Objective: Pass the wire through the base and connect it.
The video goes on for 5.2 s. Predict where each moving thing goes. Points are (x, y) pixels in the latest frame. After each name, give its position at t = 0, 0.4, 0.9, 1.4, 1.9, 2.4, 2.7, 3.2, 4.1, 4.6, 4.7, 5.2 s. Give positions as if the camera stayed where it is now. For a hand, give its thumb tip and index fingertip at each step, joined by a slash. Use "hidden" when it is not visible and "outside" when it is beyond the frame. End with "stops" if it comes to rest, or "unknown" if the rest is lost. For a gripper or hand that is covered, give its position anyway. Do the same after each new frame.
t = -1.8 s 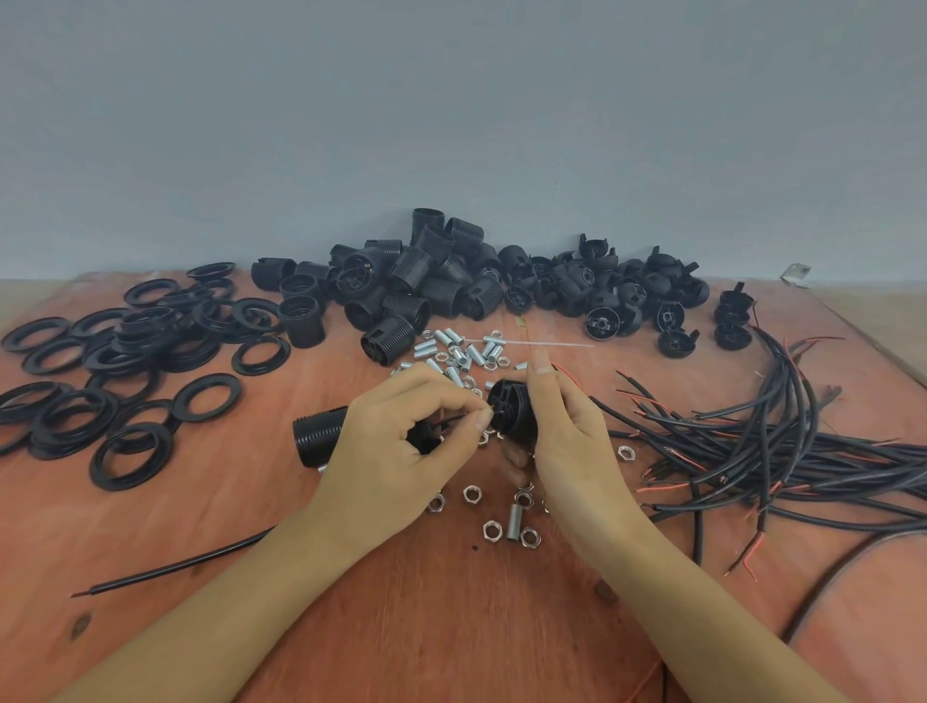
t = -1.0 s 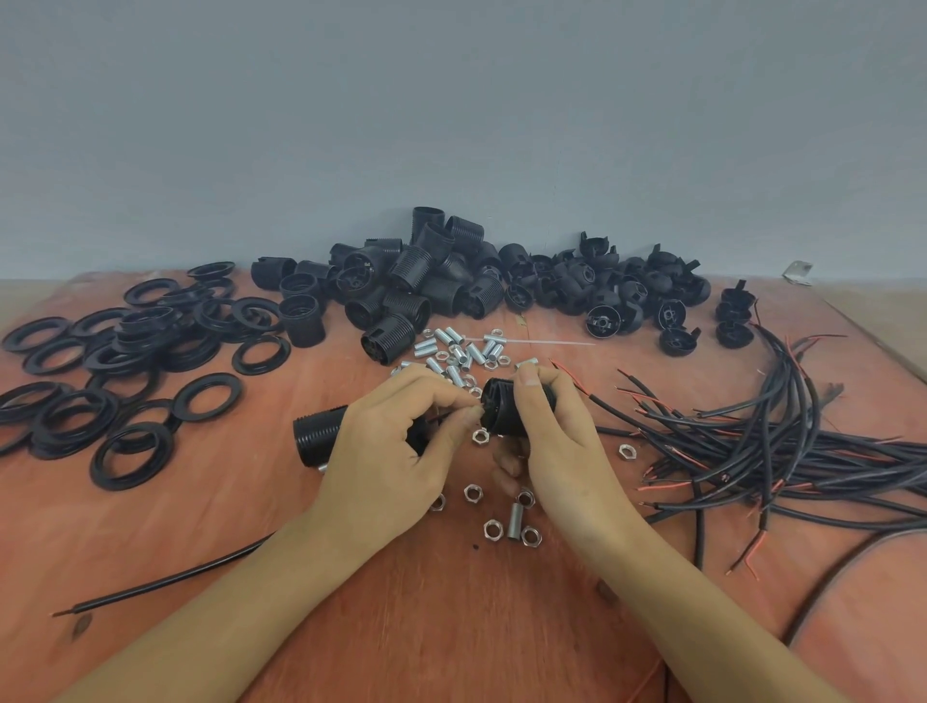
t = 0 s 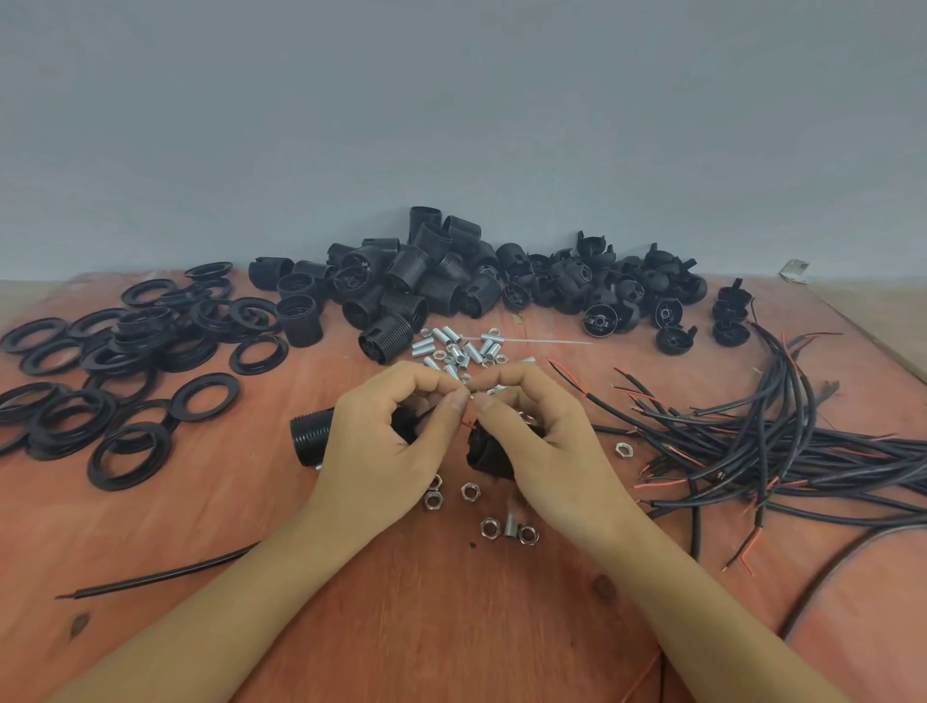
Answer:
black threaded socket body: (491, 451) (492, 444) (489, 450) (491, 447) (525, 433) (529, 417) (528, 418) (524, 418) (513, 418) (509, 422) stops
black base cap with metal stem: (406, 423) (409, 425) (410, 426) (414, 428) (421, 437) (421, 438) (427, 449) (425, 445) (434, 449) (431, 444) stops
black two-core cable: (188, 568) (189, 570) (188, 573) (189, 570) (203, 553) (217, 548) (219, 561) (212, 571) (189, 594) (165, 606) (147, 619) (153, 615)
left hand: (460, 392)/(467, 396) (466, 398)/(470, 401) (462, 396)/(469, 398) (466, 400)/(468, 400) (479, 405)/(482, 415) (480, 407)/(483, 416) (485, 414)/(487, 423) (482, 412)/(485, 419) (477, 414)/(477, 425) (477, 421)/(477, 424) (477, 414)/(478, 415) (471, 411)/(474, 418)
right hand: (476, 392)/(466, 390) (480, 388)/(470, 407) (476, 393)/(471, 416) (477, 390)/(483, 410) (525, 351)/(504, 394) (508, 377)/(502, 396) (515, 378)/(498, 389) (512, 374)/(496, 390) (520, 364)/(503, 394) stops

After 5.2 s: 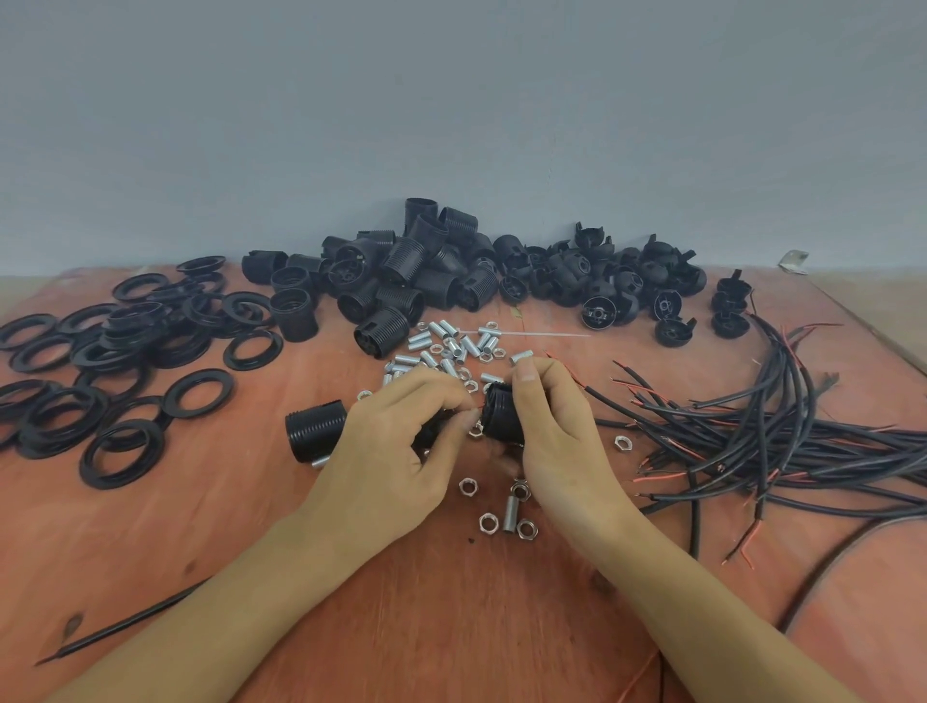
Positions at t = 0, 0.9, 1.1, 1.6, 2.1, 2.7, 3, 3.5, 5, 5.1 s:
black threaded socket body: (503, 413) (502, 418) (502, 418) (508, 401) (506, 411) (501, 416) (500, 423) (504, 410) (517, 398) (528, 386)
black base cap with metal stem: (427, 436) (429, 446) (428, 445) (416, 420) (408, 421) (412, 425) (415, 430) (418, 412) (432, 415) (440, 402)
black two-core cable: (145, 616) (163, 607) (175, 598) (171, 577) (146, 611) (153, 598) (156, 596) (128, 595) (133, 618) (127, 621)
left hand: (468, 406)/(472, 412) (470, 415)/(471, 421) (472, 413)/(473, 417) (459, 395)/(479, 400) (464, 398)/(473, 407) (464, 405)/(474, 410) (466, 412)/(476, 415) (480, 404)/(479, 405) (504, 429)/(479, 368) (494, 439)/(465, 361)
right hand: (517, 358)/(501, 390) (511, 367)/(496, 397) (514, 366)/(499, 396) (515, 364)/(494, 371) (515, 387)/(484, 388) (515, 389)/(484, 395) (514, 396)/(482, 396) (514, 376)/(485, 386) (522, 352)/(519, 363) (537, 337)/(525, 352)

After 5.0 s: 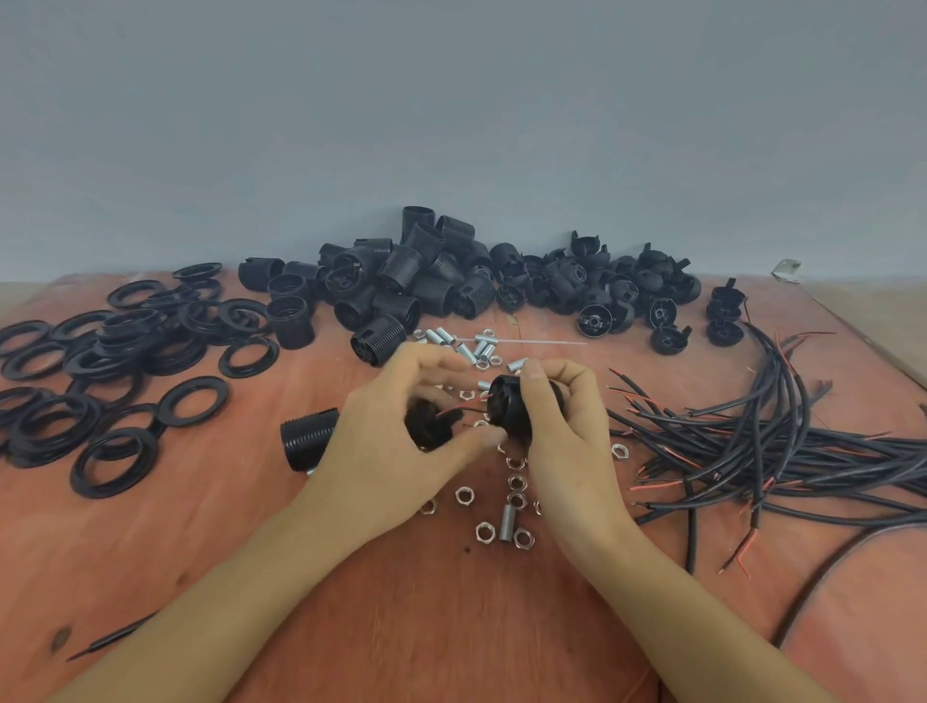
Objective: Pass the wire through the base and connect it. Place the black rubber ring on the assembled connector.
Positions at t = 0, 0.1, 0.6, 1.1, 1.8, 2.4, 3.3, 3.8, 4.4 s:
black threaded socket body: (514, 406) (525, 394) (500, 387) (502, 386) (502, 391) (505, 396) (499, 399) (503, 413) (497, 424)
black base cap with metal stem: (429, 423) (437, 411) (461, 415) (464, 418) (467, 419) (474, 418) (470, 419) stops
black two-core cable: (123, 632) (117, 635) (86, 653) (64, 678) hidden hidden hidden (314, 577) (319, 570)
left hand: (501, 437)/(476, 376) (491, 448)/(462, 369) (504, 437)/(485, 335) (503, 439)/(474, 330) (500, 436)/(480, 350) (501, 439)/(488, 350) (504, 437)/(488, 351) (467, 390)/(499, 433) (493, 422)/(512, 426)
right hand: (519, 361)/(515, 371) (534, 345)/(522, 360) (514, 362)/(501, 318) (518, 357)/(496, 319) (519, 360)/(494, 330) (521, 356)/(489, 339) (508, 364)/(486, 331) (498, 352)/(504, 407) (508, 369)/(505, 410)

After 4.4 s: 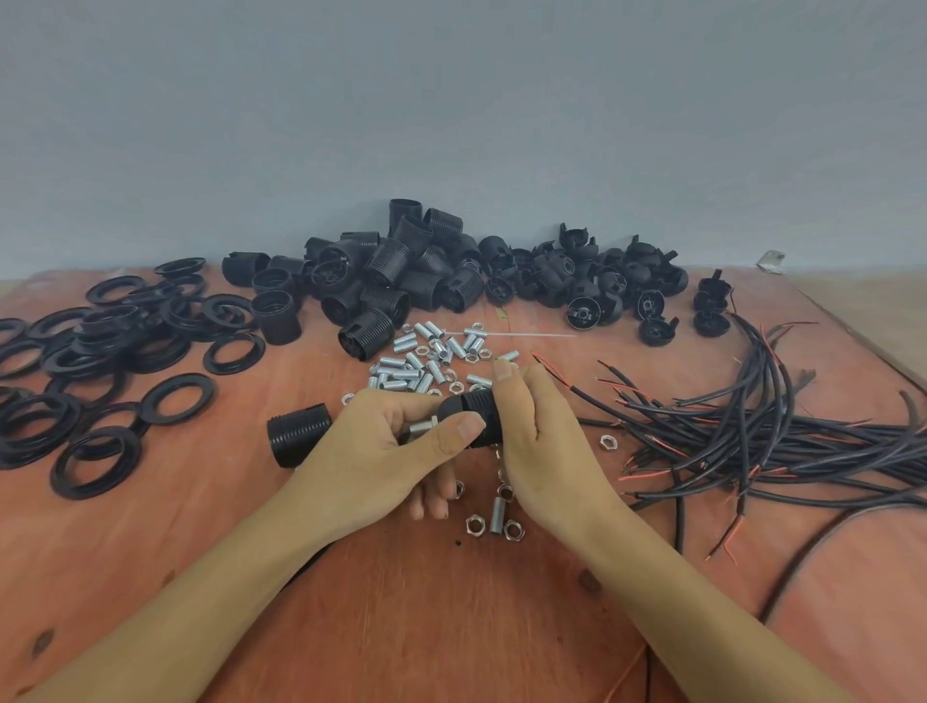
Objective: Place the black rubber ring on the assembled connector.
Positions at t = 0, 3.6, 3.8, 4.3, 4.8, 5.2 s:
black threaded socket body: (485, 416) hidden hidden hidden (525, 399) (496, 337)
black base cap with metal stem: (452, 416) hidden hidden hidden (476, 395) (449, 353)
black ring: hidden (141, 294) (156, 278) (211, 219) (316, 107) (552, 283)
right hand: (496, 361)/(493, 403) (124, 325)/(164, 300) unknown

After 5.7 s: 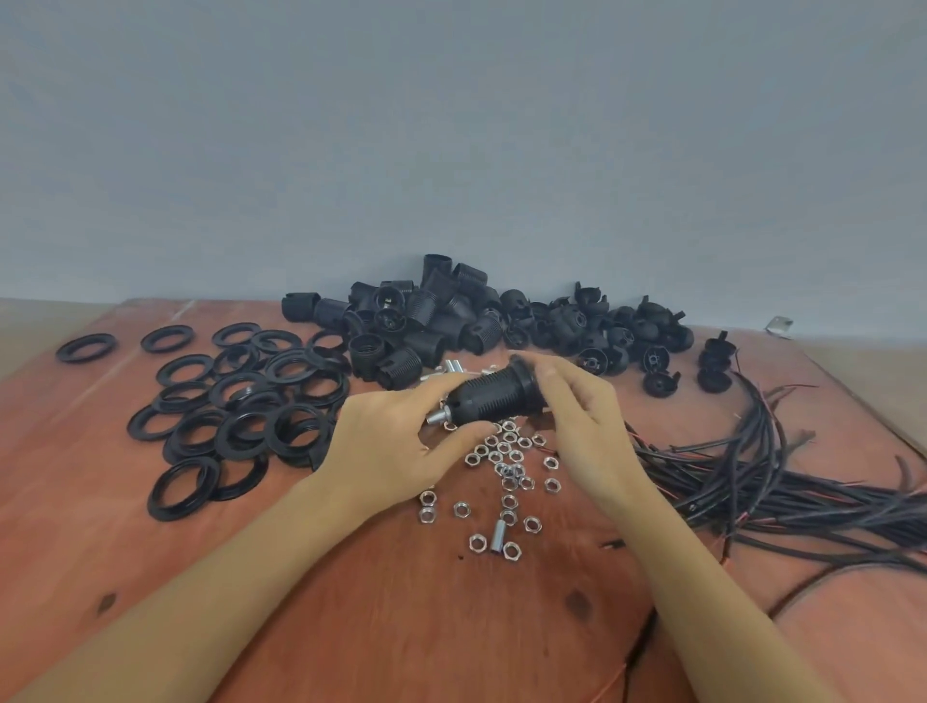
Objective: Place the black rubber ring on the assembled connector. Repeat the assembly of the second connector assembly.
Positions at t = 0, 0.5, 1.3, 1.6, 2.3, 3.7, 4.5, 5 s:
black threaded socket body: (498, 394) (478, 400) (475, 390) (487, 383) (463, 342) (770, 307) (801, 338) (801, 338)
black base cap with metal stem: (461, 406) (450, 415) (469, 443) (471, 437) (447, 402) hidden (793, 353) (793, 353)
black ring: (527, 384) (504, 399) (504, 388) (519, 387) (484, 334) (766, 300) (804, 333) (804, 333)
left hand: (492, 419)/(473, 377) (480, 426)/(466, 387) (486, 449)/(485, 389) (489, 444)/(487, 387) (468, 409)/(452, 351) (475, 414)/(491, 410) (486, 422)/(496, 429) (487, 426)/(495, 437)
right hand: (531, 359)/(501, 358) (511, 402)/(502, 371) (534, 356)/(512, 429) (549, 350)/(540, 445) (542, 344)/(494, 400) (761, 334)/(803, 307) (650, 320)/(640, 341) (628, 315)/(651, 331)

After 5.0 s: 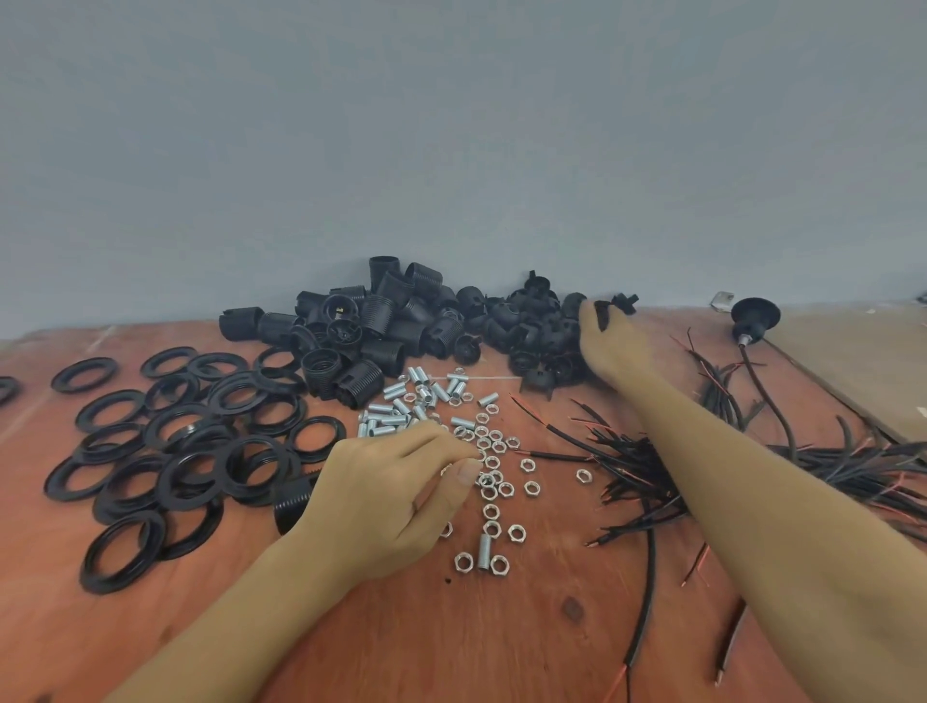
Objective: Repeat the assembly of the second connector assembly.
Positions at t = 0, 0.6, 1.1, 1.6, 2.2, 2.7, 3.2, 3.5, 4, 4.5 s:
silver threaded tube: (484, 551) (484, 551) (484, 551) (484, 551) (484, 550) (465, 474) (448, 404) stops
left hand: (465, 447)/(472, 451) (419, 453)/(419, 430) (437, 466)/(423, 445) (445, 476)/(442, 458) (458, 464)/(439, 467) (443, 408)/(452, 390) (429, 410)/(434, 387) (433, 411)/(440, 388) (427, 407)/(436, 392) (427, 404)/(449, 400)
right hand: (587, 304)/(608, 317) (448, 404)/(454, 401) (455, 427)/(461, 424) (462, 428)/(445, 421) (474, 569)/(467, 536) (445, 448)/(463, 455) (457, 418)/(451, 402) (456, 411)/(451, 395) stops

